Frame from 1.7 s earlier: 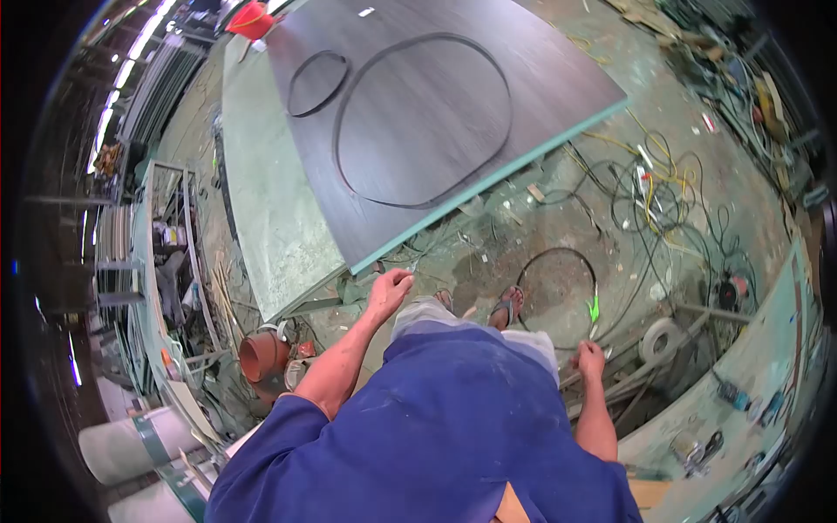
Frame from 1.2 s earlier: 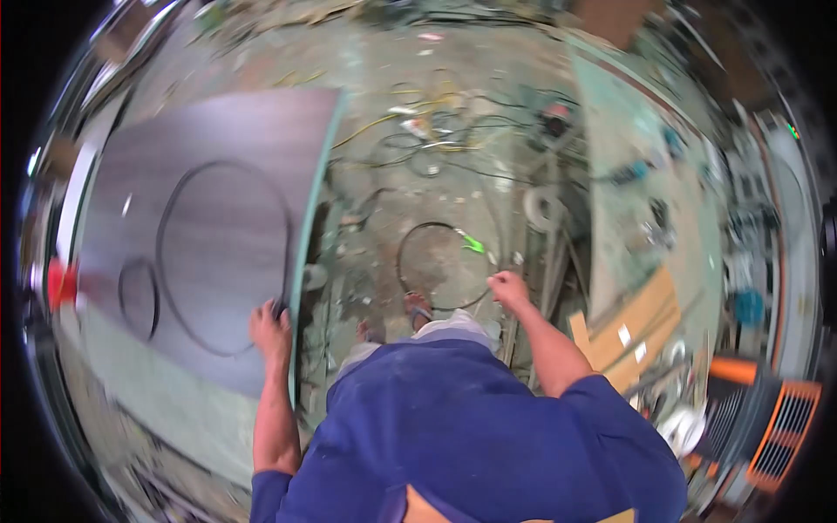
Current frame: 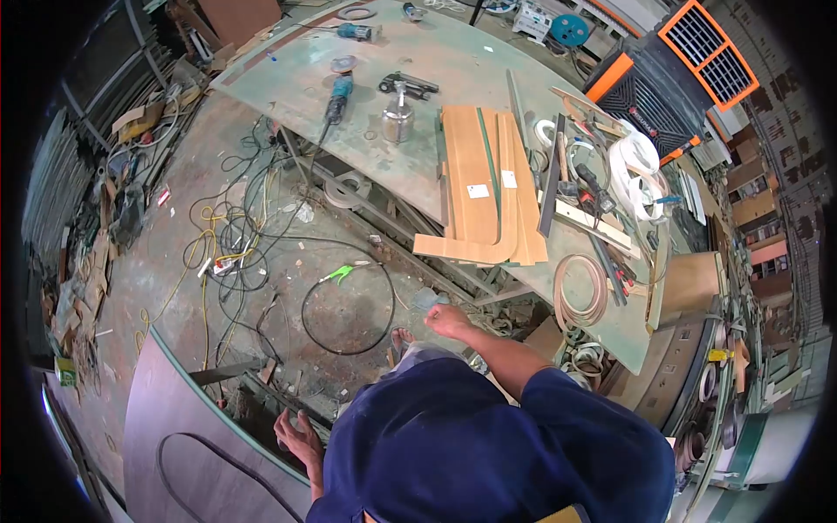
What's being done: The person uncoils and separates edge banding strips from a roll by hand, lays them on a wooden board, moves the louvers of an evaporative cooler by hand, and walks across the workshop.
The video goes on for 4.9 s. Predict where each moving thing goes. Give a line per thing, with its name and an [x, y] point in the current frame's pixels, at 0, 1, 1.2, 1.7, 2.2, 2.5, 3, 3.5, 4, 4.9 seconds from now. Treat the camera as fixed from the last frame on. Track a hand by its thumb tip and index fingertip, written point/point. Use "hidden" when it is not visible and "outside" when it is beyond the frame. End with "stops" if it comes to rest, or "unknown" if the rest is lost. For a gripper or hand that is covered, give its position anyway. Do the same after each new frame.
long grey-green strip: [517, 110] [517, 110] [517, 110] [518, 109] [530, 100] [495, 65] [257, 309] [259, 458] [269, 454] [252, 441]
left hand: [298, 416]/[284, 413] [292, 372]/[297, 380] [320, 371]/[323, 380] [340, 376]/[342, 382] [342, 359]/[343, 365] [345, 315]/[336, 318] [273, 285]/[269, 290] [313, 484]/[303, 490] [314, 487]/[298, 492] [279, 463]/[254, 475]
right hand: [426, 322]/[433, 318] [527, 171]/[527, 178] [531, 149]/[535, 154] [524, 140]/[526, 149] [546, 118]/[534, 123] [506, 119]/[501, 123] [360, 290]/[348, 272] [360, 323]/[343, 305] [340, 364]/[322, 343] [336, 331]/[329, 312]

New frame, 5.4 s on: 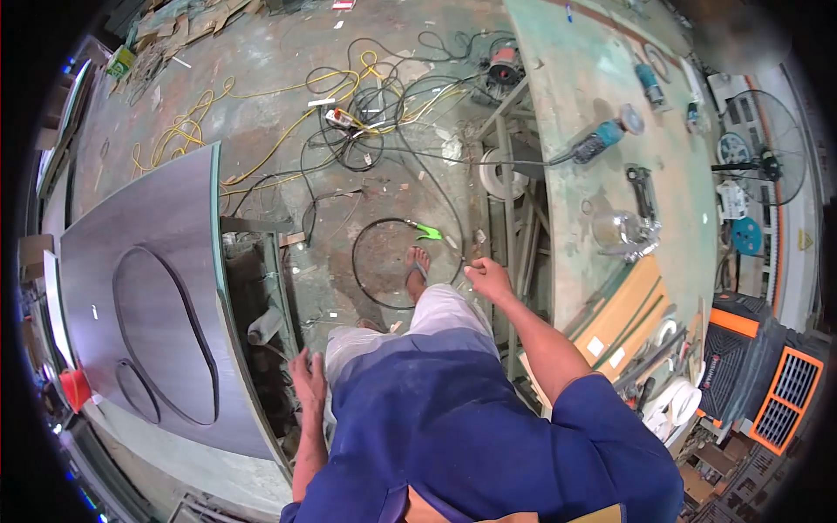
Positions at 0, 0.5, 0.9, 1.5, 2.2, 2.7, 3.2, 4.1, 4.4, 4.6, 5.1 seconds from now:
green air blow gun with black hose: [429, 233] [429, 233] [442, 244] [470, 268] [403, 290] [530, 359] [584, 377] [554, 349] [648, 337] [664, 348] [648, 377]
left hand: [317, 358]/[305, 351] [319, 332]/[316, 333] [307, 326]/[307, 330] [298, 284]/[302, 283] [392, 281]/[389, 286] [519, 324]/[507, 319] [581, 320]/[563, 325] [559, 304]/[550, 301] [551, 400]/[548, 387] [518, 417]/[509, 408] [464, 361]/[458, 350]
right hand: [465, 271]/[473, 267] [428, 233]/[434, 232] [414, 225]/[414, 220] [431, 268]/[432, 260] [369, 355]/[371, 345] [482, 406]/[494, 402] [532, 411]/[562, 389] [529, 410]/[544, 395] [607, 402]/[627, 382] [634, 411]/[649, 396] [639, 428]/[644, 425]

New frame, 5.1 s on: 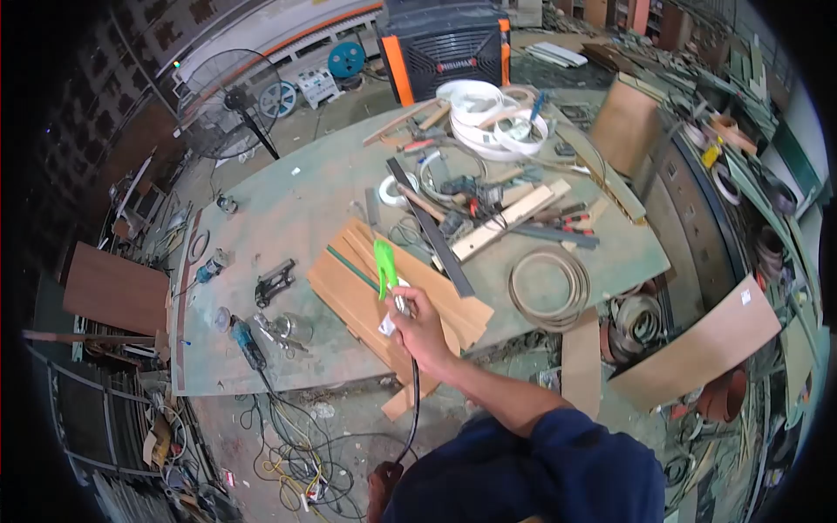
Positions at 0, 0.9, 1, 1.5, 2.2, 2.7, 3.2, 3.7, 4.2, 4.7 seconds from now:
green air blow gun with black hose: [385, 263] [334, 439] [319, 429] [363, 262] [401, 237] stops
left hand: [398, 469]/[396, 469] [312, 427]/[321, 425] [321, 425]/[331, 423] [434, 432]/[432, 431] [407, 410]/[400, 414] [410, 415]/[402, 418] [400, 468]/[375, 466] [426, 454]/[414, 456] [431, 462]/[425, 460] [442, 440]/[440, 443]
right hand: [390, 311]/[392, 295] [380, 439]/[354, 434] [370, 429]/[346, 417] [377, 285]/[377, 276] [466, 303]/[464, 287] [590, 395]/[592, 388] [600, 439]/[601, 439] [597, 390]/[598, 387] [606, 436]/[608, 435] [626, 436]/[629, 435]

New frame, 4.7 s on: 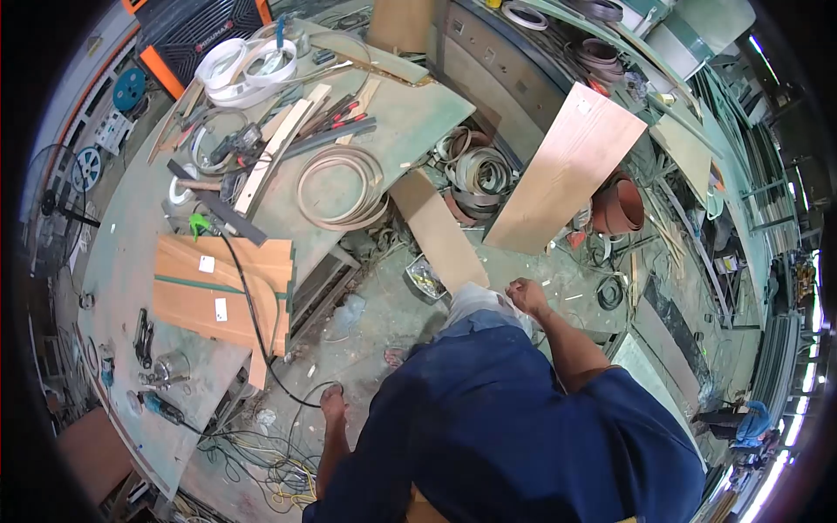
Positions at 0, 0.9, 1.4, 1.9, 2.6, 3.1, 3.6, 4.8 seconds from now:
left hand: [338, 384]/[340, 386] [455, 286]/[450, 291] [471, 339]/[469, 341] [476, 368]/[473, 367] [412, 368]/[409, 362] [483, 399]/[484, 397] [443, 481]/[445, 476] outside
right hand: [507, 289]/[513, 286] [559, 211]/[559, 216] [542, 208]/[541, 211] [514, 198]/[517, 198] [563, 239]/[563, 235] [501, 202]/[499, 201] [402, 343]/[401, 337] [207, 520]/[209, 515]

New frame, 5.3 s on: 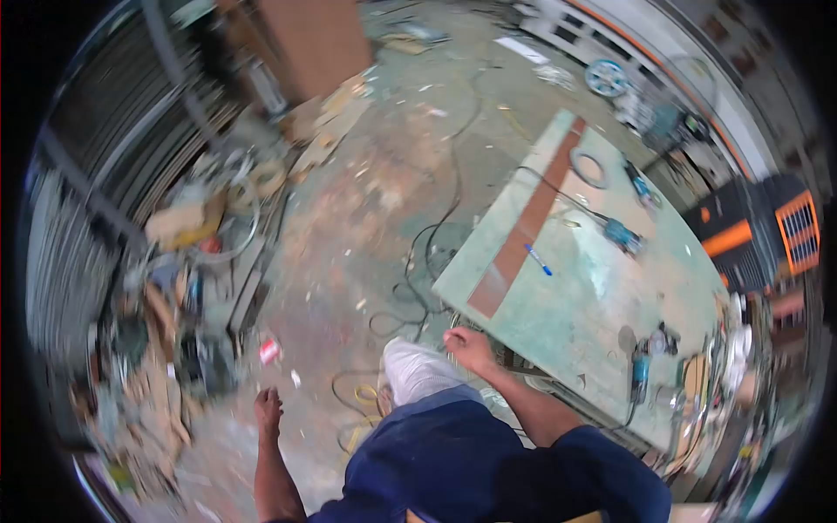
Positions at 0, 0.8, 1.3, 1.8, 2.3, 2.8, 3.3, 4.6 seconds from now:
left hand: [275, 390]/[279, 393] [320, 174]/[315, 183] [352, 65]/[348, 70] [425, 48]/[421, 55] [486, 41]/[485, 43] [549, 50]/[547, 52] [590, 76]/[588, 77] [689, 165]/[687, 164]
right hand: [445, 338]/[447, 335] [412, 166]/[415, 173] [437, 141]/[436, 152] [503, 87]/[503, 92] [534, 78]/[532, 84] [578, 92]/[576, 98] [619, 110]/[616, 116] [692, 180]/[688, 182]

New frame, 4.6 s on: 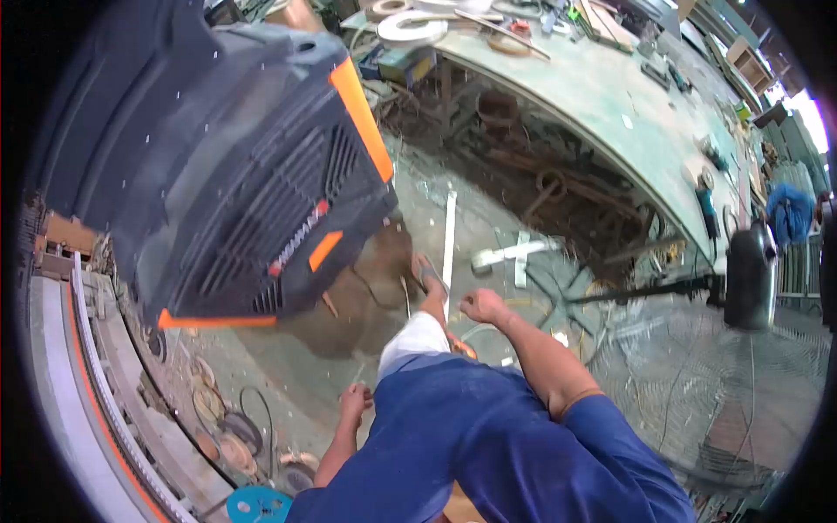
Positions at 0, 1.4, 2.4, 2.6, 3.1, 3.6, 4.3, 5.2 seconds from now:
left hand: [365, 387]/[370, 391] [325, 5]/[318, 8] unknown
right hand: [460, 305]/[467, 301] [438, 50]/[432, 47] stops

